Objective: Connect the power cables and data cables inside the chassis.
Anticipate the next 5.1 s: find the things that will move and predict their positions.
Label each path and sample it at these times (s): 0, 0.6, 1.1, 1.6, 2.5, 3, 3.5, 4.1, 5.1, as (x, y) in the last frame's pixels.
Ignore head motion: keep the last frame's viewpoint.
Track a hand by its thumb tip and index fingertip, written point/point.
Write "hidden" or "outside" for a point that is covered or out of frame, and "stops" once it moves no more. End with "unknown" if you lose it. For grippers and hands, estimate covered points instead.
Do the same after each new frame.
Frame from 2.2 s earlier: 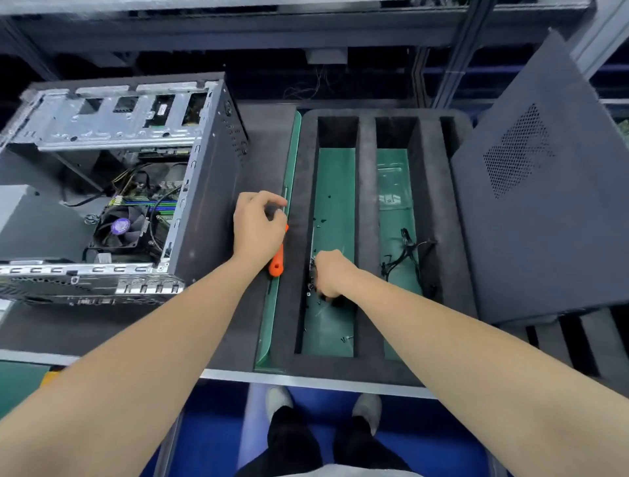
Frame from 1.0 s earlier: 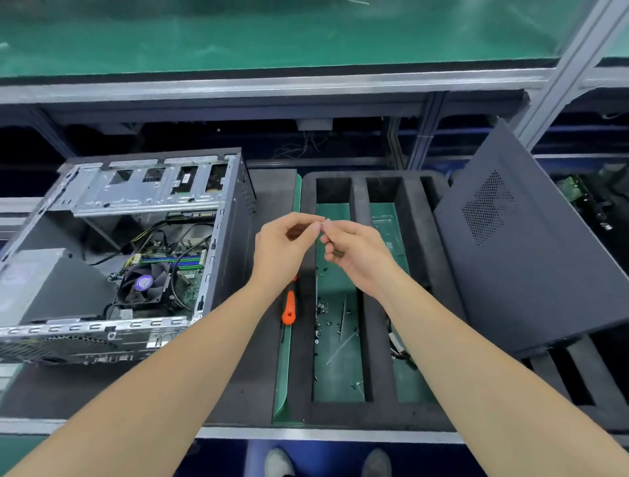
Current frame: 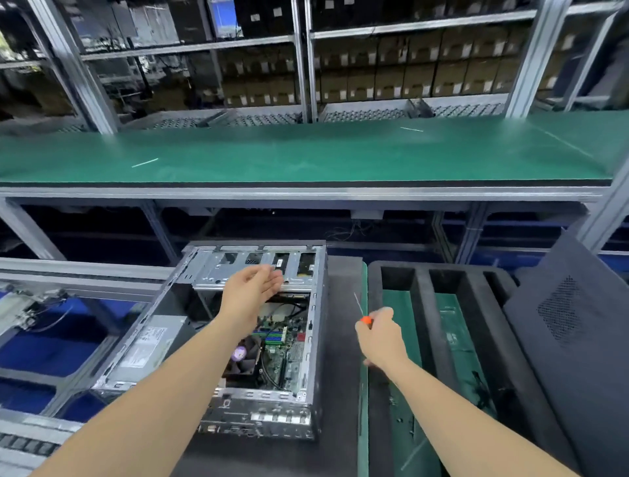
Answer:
orange and grey screwdriver: (367, 321) (278, 263) (285, 255) (315, 239) (292, 227) (273, 231) (281, 235) stops
small metal screw: hidden (259, 253) (255, 246) (273, 253) hidden hidden hidden hidden hidden
left hand: (268, 268)/(272, 270) (252, 255)/(255, 250) (249, 252)/(252, 246) (267, 258)/(270, 256) (285, 274)/(309, 277) (300, 292)/(299, 297) (307, 278)/(300, 294) (311, 283)/(306, 295) (311, 284)/(306, 295)
right hand: (363, 322)/(372, 321) (302, 265)/(300, 260) (310, 261)/(304, 255) (327, 238)/(337, 232) (289, 212)/(304, 202) (277, 212)/(289, 210) (288, 209)/(298, 218) (272, 215)/(292, 215) (277, 206)/(297, 211)

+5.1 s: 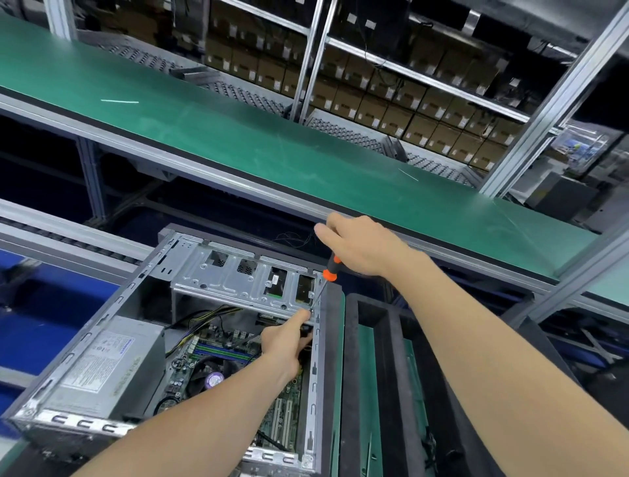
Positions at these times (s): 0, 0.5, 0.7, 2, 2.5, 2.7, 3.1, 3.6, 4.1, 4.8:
orange and grey screwdriver: (329, 274) (327, 275) (328, 273) (328, 272) (330, 277) (337, 272) (384, 313) (419, 413) (389, 414) (386, 414)
left hand: (313, 316)/(302, 325) (313, 317)/(302, 326) (312, 316)/(301, 324) (313, 315)/(300, 325) (301, 312)/(297, 320) (291, 308)/(292, 317) (379, 321)/(367, 304) (364, 459)/(375, 458) (361, 446)/(362, 442) (358, 476)/(353, 459)
right hand: (319, 232)/(336, 243) (327, 253)/(324, 249) (319, 242)/(334, 247) (328, 247)/(332, 240) (330, 236)/(342, 249) (353, 235)/(360, 253) (396, 329)/(387, 333) (407, 435)/(412, 428) (390, 442)/(394, 422) (389, 442)/(392, 422)

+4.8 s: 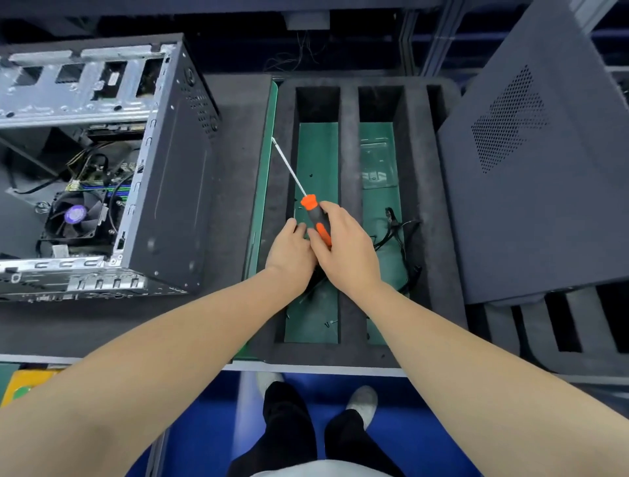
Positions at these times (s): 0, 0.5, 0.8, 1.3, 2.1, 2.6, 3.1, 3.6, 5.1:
orange and grey screwdriver: (310, 203) (310, 202) (315, 198) (325, 182) (31, 56) (3, 34) (11, 11) outside outside
small metal screw: hidden hidden hidden hidden outside outside outside (32, 56) hidden
left hand: (298, 266)/(299, 254) (298, 269)/(306, 258) (297, 258)/(306, 252) (275, 197)/(264, 183) outside outside outside (29, 65)/(5, 56) (63, 105)/(96, 137)
right hand: (314, 229)/(320, 209) (315, 228)/(321, 209) (318, 225)/(324, 208) (329, 207)/(323, 201) (82, 78)/(65, 53) (52, 57)/(29, 28) (58, 26)/outside outside outside

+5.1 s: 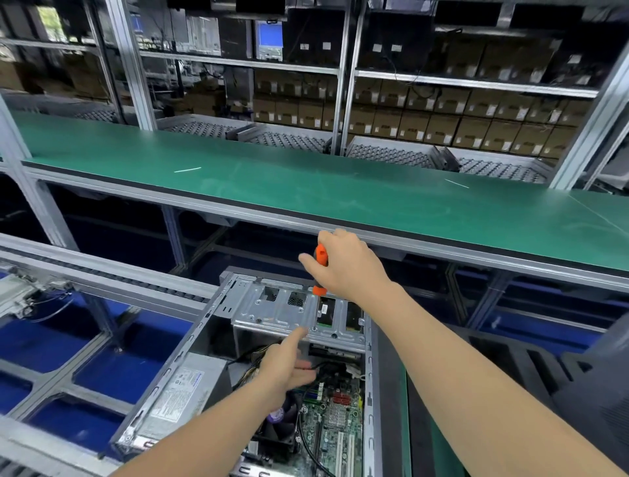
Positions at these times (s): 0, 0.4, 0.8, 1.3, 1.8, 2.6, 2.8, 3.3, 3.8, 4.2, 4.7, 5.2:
left hand: (309, 331)/(306, 349) (319, 334)/(305, 340) (317, 338)/(310, 341) stops
right hand: (302, 255)/(326, 257) (315, 269)/(309, 264) (295, 244)/(333, 255) (297, 253)/(317, 261) (306, 256)/(315, 259) (286, 256)/(323, 256) (299, 261)/(306, 264) (314, 270)/(308, 264) (304, 271)/(304, 263) (315, 278)/(306, 269) (313, 274)/(307, 271) (303, 267)/(309, 261)

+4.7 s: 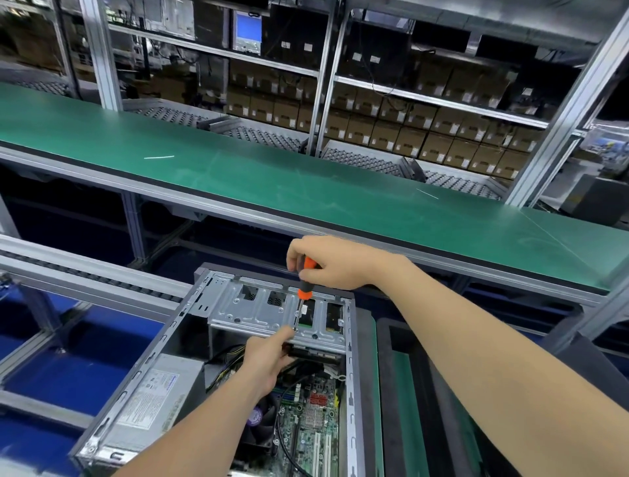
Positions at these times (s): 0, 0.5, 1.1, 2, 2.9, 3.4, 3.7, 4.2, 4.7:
orange and grey screwdriver: (305, 293) (302, 291) (305, 290) (300, 299) (423, 334) (449, 450) (422, 466) (411, 467) (415, 473)
left hand: (295, 337)/(290, 341) (295, 337)/(290, 340) (295, 337)/(292, 340) (296, 335)/(291, 340) (350, 338)/(353, 340) (406, 429)/(424, 425) (376, 451)/(399, 445) (379, 450)/(394, 446) (384, 376)/(410, 376)
right hand: (302, 273)/(296, 270) (292, 266)/(298, 260) (301, 267)/(298, 264) (293, 275)/(300, 264) (415, 340)/(431, 343) (426, 459)/(426, 450) (397, 476)/(404, 463) (388, 469)/(398, 454) (406, 384)/(409, 377)

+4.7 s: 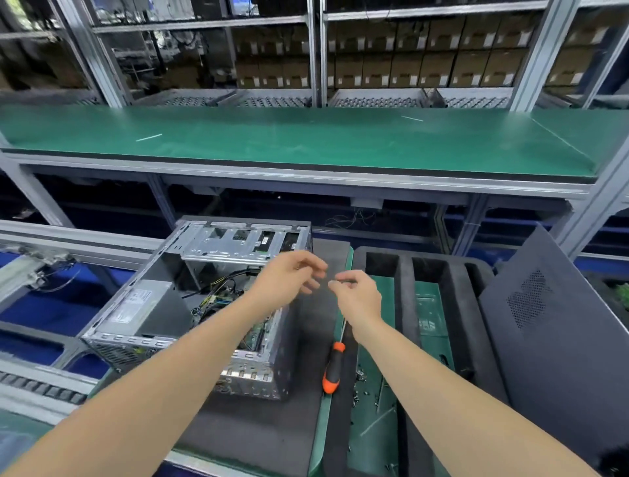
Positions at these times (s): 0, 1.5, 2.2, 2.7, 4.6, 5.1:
yellow and black power cable bundle: (220, 282) (225, 287) (224, 287) (217, 289) (251, 280) (242, 280)
left hand: (301, 274)/(322, 271) (166, 254)/(178, 256) (197, 288)/(217, 280) (198, 291)/(187, 292) (212, 277)/(219, 279) (217, 279)/(224, 280)
right hand: (332, 282)/(336, 277) (233, 289)/(245, 280) (236, 295)/(229, 285) (222, 291)/(214, 279) (265, 287)/(273, 289) unknown

